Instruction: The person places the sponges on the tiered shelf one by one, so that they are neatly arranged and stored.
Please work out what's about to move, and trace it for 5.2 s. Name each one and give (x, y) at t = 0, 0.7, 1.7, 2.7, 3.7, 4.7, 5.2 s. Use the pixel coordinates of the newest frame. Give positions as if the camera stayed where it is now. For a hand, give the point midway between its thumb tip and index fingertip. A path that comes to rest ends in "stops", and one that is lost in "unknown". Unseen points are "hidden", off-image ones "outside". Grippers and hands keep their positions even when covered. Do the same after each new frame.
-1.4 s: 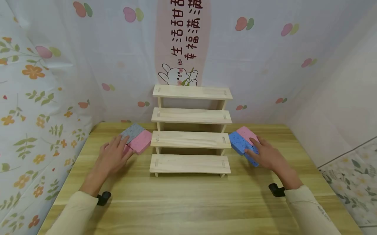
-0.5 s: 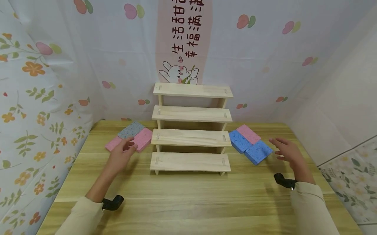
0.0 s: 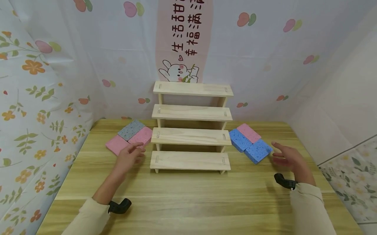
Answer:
blue sponge: (258, 151) (258, 151) (261, 152) (264, 149) (255, 126) (237, 106) (226, 100)
left hand: (143, 146) (151, 154) (155, 155) stops
right hand: (278, 146) (271, 148) (274, 153) (277, 145) (268, 123) (253, 101) (242, 95)

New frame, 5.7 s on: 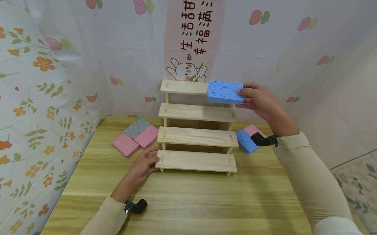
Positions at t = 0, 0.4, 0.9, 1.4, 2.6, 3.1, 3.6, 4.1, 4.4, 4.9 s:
blue sponge: (226, 92) (218, 89) (205, 87) (195, 84) (184, 80) stops
right hand: (240, 89) (233, 85) (220, 83) (209, 79) (198, 75) (198, 75) (200, 74) (203, 73) (208, 73) (219, 73)

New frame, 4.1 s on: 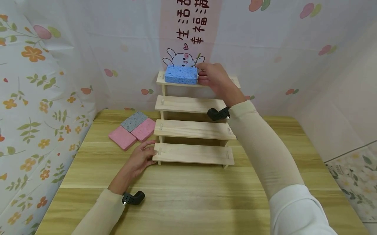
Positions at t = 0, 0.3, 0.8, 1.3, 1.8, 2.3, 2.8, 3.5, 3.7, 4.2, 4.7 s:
right hand: (201, 65) (206, 64) (217, 65) (232, 69) (247, 80) (255, 91) (266, 104) (275, 119) (277, 122) (276, 128) (271, 133)

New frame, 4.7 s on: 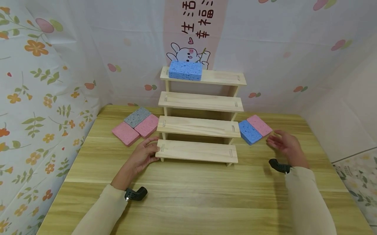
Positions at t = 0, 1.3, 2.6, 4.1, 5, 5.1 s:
pink sponge: (260, 125) (262, 125) (271, 116) (273, 82) (252, 74) (250, 74)
right hand: (277, 131) (273, 131) (285, 116) (291, 77) (269, 69) (267, 69)

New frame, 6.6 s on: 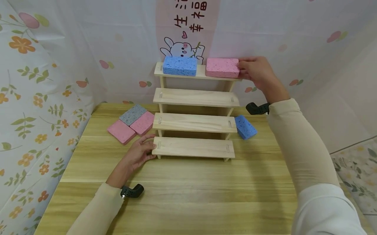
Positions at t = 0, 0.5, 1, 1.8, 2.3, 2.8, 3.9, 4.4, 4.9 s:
right hand: (239, 60) (236, 61) (237, 61) (255, 66) (262, 82) (264, 102) (264, 129) (262, 133) (260, 134)

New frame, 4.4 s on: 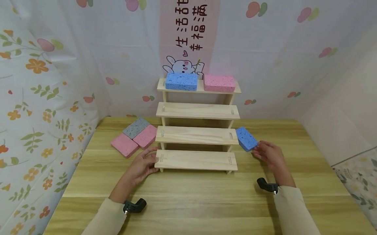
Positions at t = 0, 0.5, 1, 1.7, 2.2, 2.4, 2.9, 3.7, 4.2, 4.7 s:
blue sponge: (246, 139) (246, 139) (247, 139) (249, 138) (256, 136) (257, 133) (261, 127) (264, 116) (261, 111) (246, 107)
right hand: (263, 142) (260, 143) (260, 143) (263, 139) (272, 135) (275, 131) (280, 123) (283, 110) (279, 103) (263, 99)

